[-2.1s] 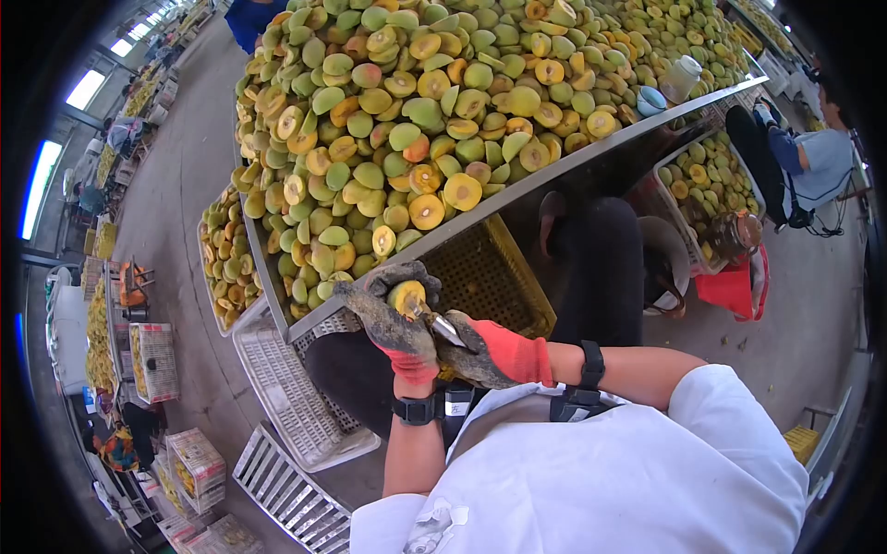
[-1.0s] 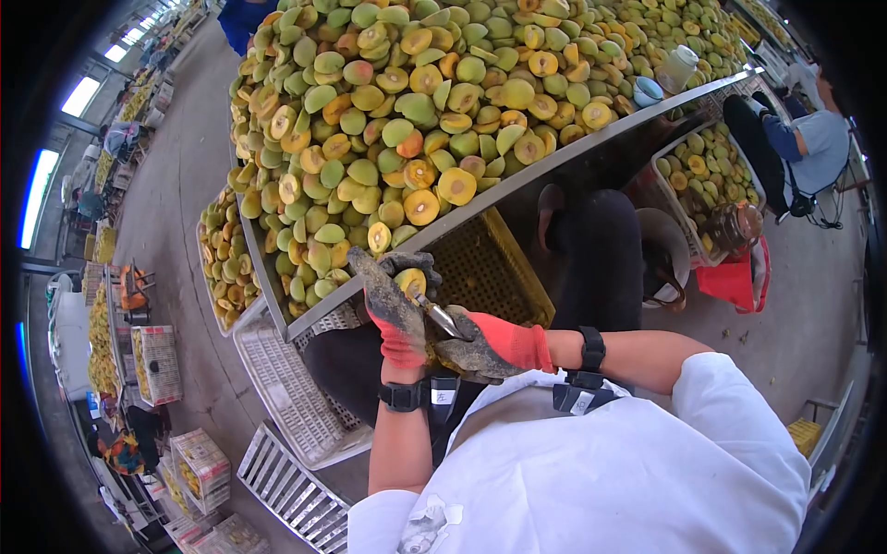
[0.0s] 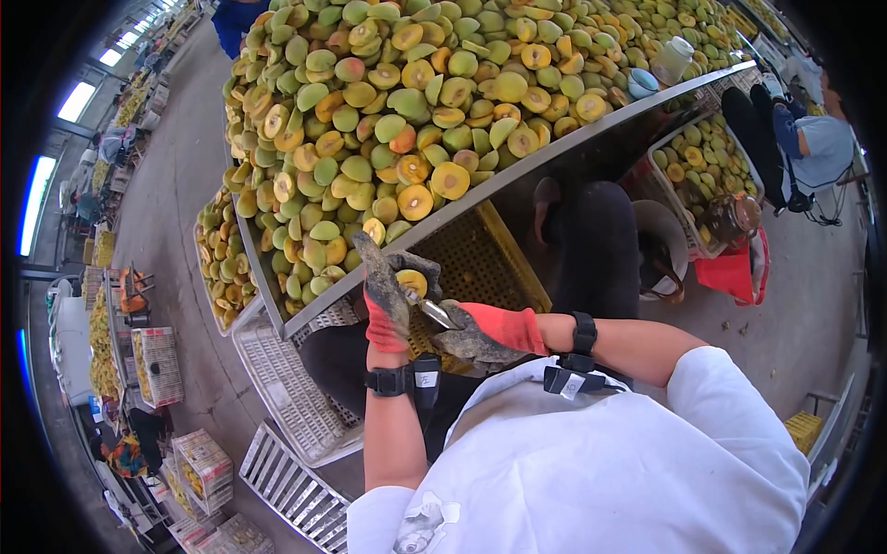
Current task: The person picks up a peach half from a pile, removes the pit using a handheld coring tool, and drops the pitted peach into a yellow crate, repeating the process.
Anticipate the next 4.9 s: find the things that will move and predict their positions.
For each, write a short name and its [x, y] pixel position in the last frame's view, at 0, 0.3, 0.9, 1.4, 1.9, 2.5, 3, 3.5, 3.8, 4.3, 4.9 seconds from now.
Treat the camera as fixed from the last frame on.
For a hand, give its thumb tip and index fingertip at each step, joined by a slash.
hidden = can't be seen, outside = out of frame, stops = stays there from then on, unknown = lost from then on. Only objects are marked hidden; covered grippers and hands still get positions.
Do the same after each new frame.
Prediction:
metal loop coring tool: [435, 313] [432, 318] [435, 318] [444, 282] [440, 287] [471, 275] [477, 269] [450, 264] [427, 296] [427, 313] [425, 324]
small yellow peach half: [410, 284] [406, 292] [410, 291] [384, 293] [404, 298] hidden hidden hidden hidden hidden hidden
small yellow peach half: [374, 231] [374, 231] [374, 231] [374, 231] [374, 231] [374, 231] [356, 239] [373, 286] [379, 302] [393, 306] [387, 302]
left hand: [363, 242]/[427, 271] [354, 262]/[411, 266] [368, 267]/[409, 265] [336, 288]/[373, 266] [356, 292]/[397, 282] [256, 302]/[252, 290] [377, 237]/[345, 227] [350, 277]/[371, 256] [338, 284]/[389, 268] [340, 293]/[395, 285] [340, 297]/[395, 287]
right hand: [436, 339]/[432, 333] [434, 349]/[435, 343] [440, 343]/[427, 327] [461, 292]/[451, 299] [456, 295]/[460, 304] [486, 269]/[472, 291] [498, 263]/[483, 277] [482, 271]/[459, 277] [443, 324]/[440, 314] [454, 322]/[456, 312] [432, 314]/[449, 354]

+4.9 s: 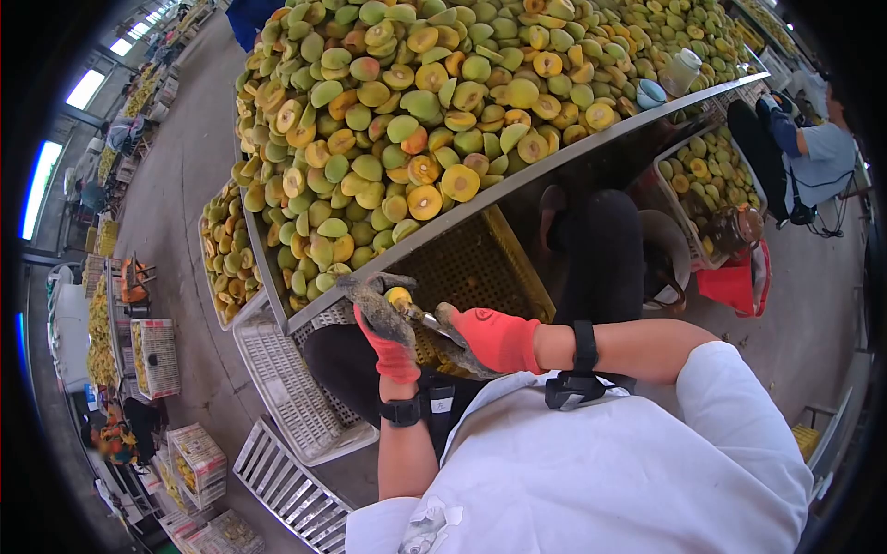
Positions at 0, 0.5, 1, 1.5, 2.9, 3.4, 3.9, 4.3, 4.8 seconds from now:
metal loop coring tool: [432, 323] [425, 323] [431, 324] [436, 327] [435, 320] [438, 285] [441, 290] [480, 283] [484, 249]
small yellow peach half: [398, 298] [396, 297] [408, 293] [412, 304] [405, 297] [384, 291] [410, 302] [319, 348] hidden
left hand: [350, 291]/[404, 285] [353, 287]/[396, 281] [377, 275]/[407, 284] [351, 272]/[423, 287] [352, 273]/[405, 265] [332, 283]/[372, 263] [352, 287]/[398, 283] [276, 345]/[307, 332] [412, 207]/[392, 181]
right hand: [440, 313]/[455, 354] [437, 315]/[443, 350] [443, 310]/[444, 356] [446, 322]/[463, 349] [439, 347]/[433, 341] [450, 302]/[445, 300] [468, 306]/[460, 293] [491, 288]/[492, 297] [500, 252]/[487, 265]

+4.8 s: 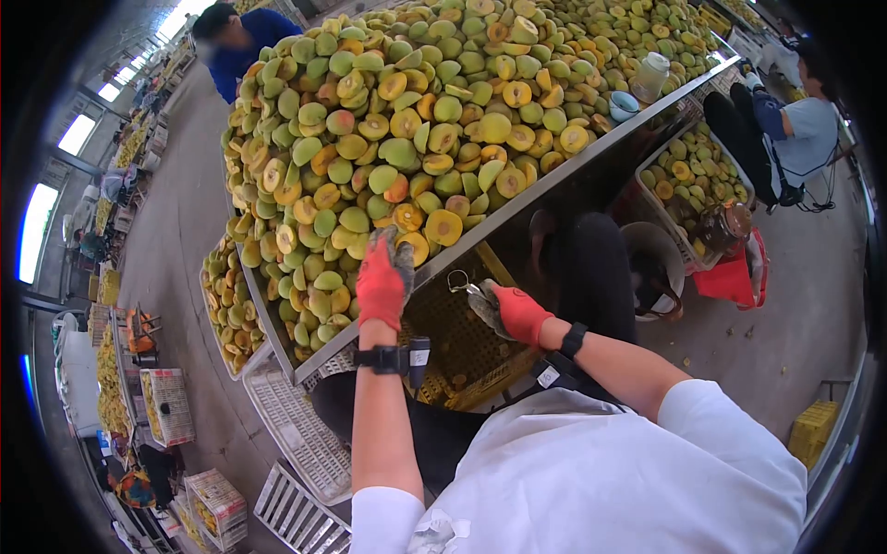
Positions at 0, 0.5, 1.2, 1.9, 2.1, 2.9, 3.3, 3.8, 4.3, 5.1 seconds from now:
metal loop coring tool: [473, 289] [491, 300] [474, 297] [491, 296] [504, 282] [426, 402] [441, 354] [426, 356] [429, 344] [426, 368]
orange-yellow peach half: [410, 251] [411, 249] [407, 364] [461, 327] [444, 281] [411, 211] [340, 351] [380, 356] [389, 347] [379, 364]
left hand: [399, 257]/[377, 233] [415, 257]/[390, 242] [400, 366]/[394, 344] [455, 339]/[431, 305] [407, 263]/[432, 262] [371, 199]/[395, 192] [304, 303]/[335, 294] [339, 355]/[367, 332] [365, 336]/[375, 315] [370, 369]/[377, 337]
right hand: [488, 291]/[478, 304] [504, 300]/[490, 305] [492, 307]/[478, 309] [501, 326]/[494, 306] [511, 309]/[501, 295] [462, 411]/[448, 402] [468, 378]/[450, 364] [445, 377]/[442, 367] [455, 365]/[451, 351] [435, 375]/[448, 394]

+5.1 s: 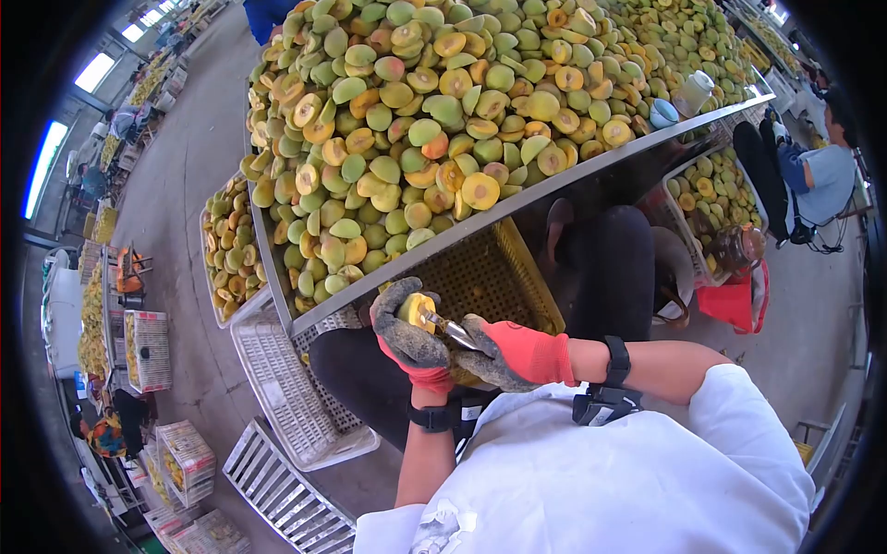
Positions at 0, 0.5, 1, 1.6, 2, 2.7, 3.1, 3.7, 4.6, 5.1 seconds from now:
metal loop coring tool: [453, 330] [453, 342] [457, 328] [487, 317] [504, 311] [525, 266] [484, 274] [488, 281] [490, 281] [496, 280]
orange-yellow peach half: [417, 313] [428, 319] [429, 300] [273, 359] hidden hidden hidden hidden hidden hidden
large yellow peach half: [480, 191] [480, 191] [480, 191] [480, 191] [480, 191] [466, 228] [462, 301] [473, 313] stops
left hand: [400, 320]/[406, 288] [380, 288]/[430, 290] [373, 289]/[431, 270] [249, 365]/[264, 342] [331, 275]/[313, 254] [480, 234]/[457, 205] [448, 285]/[457, 270] [433, 288]/[470, 285] [449, 282]/[477, 284] [449, 284]/[475, 286]
right hand: [464, 338]/[472, 361] [459, 339]/[457, 365] [465, 359]/[447, 349] [507, 309]/[504, 340] [525, 312]/[520, 334] [536, 283]/[523, 284] [482, 300]/[484, 295] [493, 312]/[489, 301] [489, 315]/[474, 306] [492, 312]/[485, 298]

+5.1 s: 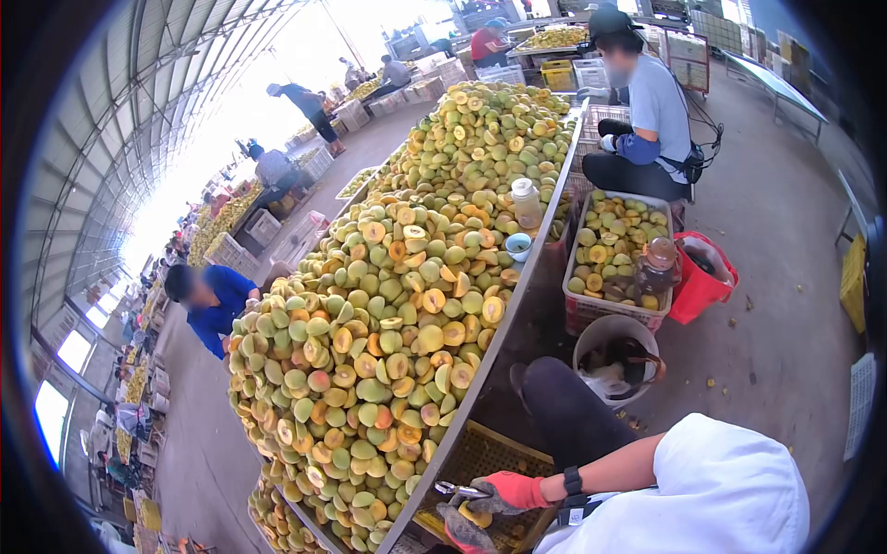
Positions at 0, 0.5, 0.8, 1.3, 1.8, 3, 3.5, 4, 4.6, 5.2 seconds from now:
metal loop coring tool: [463, 490] [452, 478] [452, 518] [456, 523] [454, 532] [461, 537] [455, 540] [451, 541] [457, 533] [458, 532]
large yellow peach half: [474, 514] [432, 524] [427, 530] [424, 535] [425, 533] [435, 533] [435, 532] [425, 534] [432, 524] [436, 524]
left hand: [439, 506]/[462, 495] [406, 532]/[422, 509] [397, 537]/[413, 514] [386, 552]/[406, 521] [414, 532]/[408, 519] [390, 534]/[425, 514] [390, 530]/[424, 515] [384, 538]/[413, 518] [386, 521]/[429, 510] [396, 514]/[434, 510]
right hand: [470, 511]/[466, 503] [460, 497]/[465, 492] [466, 531]/[465, 524] [479, 528]/[473, 520] [461, 533]/[479, 547] [462, 532]/[482, 549] [463, 552]/[473, 551] [462, 553]/[463, 552] [468, 548]/[475, 547] [470, 548]/[468, 543]

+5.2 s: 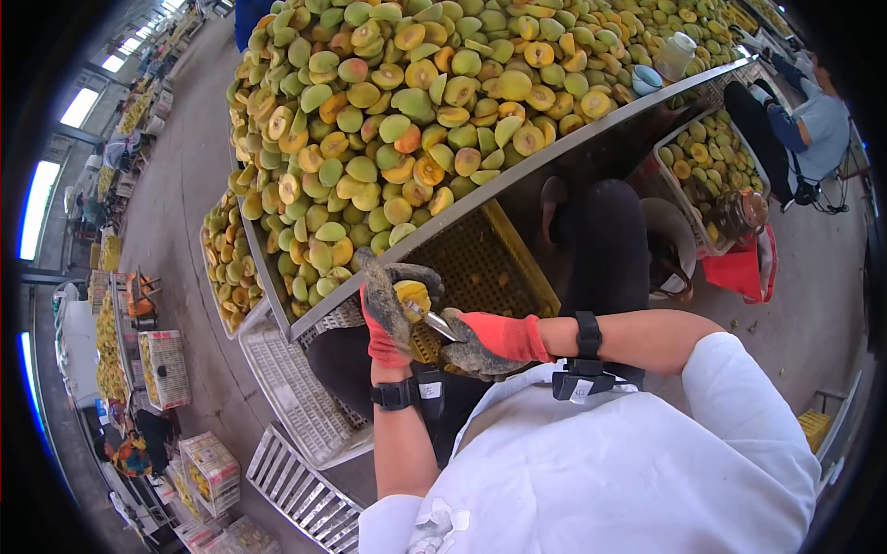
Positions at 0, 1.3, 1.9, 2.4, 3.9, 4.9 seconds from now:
metal loop coring tool: [438, 324] [476, 288] [478, 284] [476, 294] [494, 317] [456, 256]
large yellow peach half: [412, 299] [372, 299] [286, 365] [309, 407] hidden hidden
left hand: [375, 264]/[424, 279] [325, 304]/[358, 281] [253, 375]/[264, 351] [246, 429]/[250, 409] [258, 341]/[264, 309] [285, 329]/[276, 304]
right hand: [443, 354]/[441, 345] [493, 287]/[488, 311] [489, 283]/[486, 311] [488, 282]/[482, 303] [505, 324]/[502, 317] [472, 247]/[461, 264]

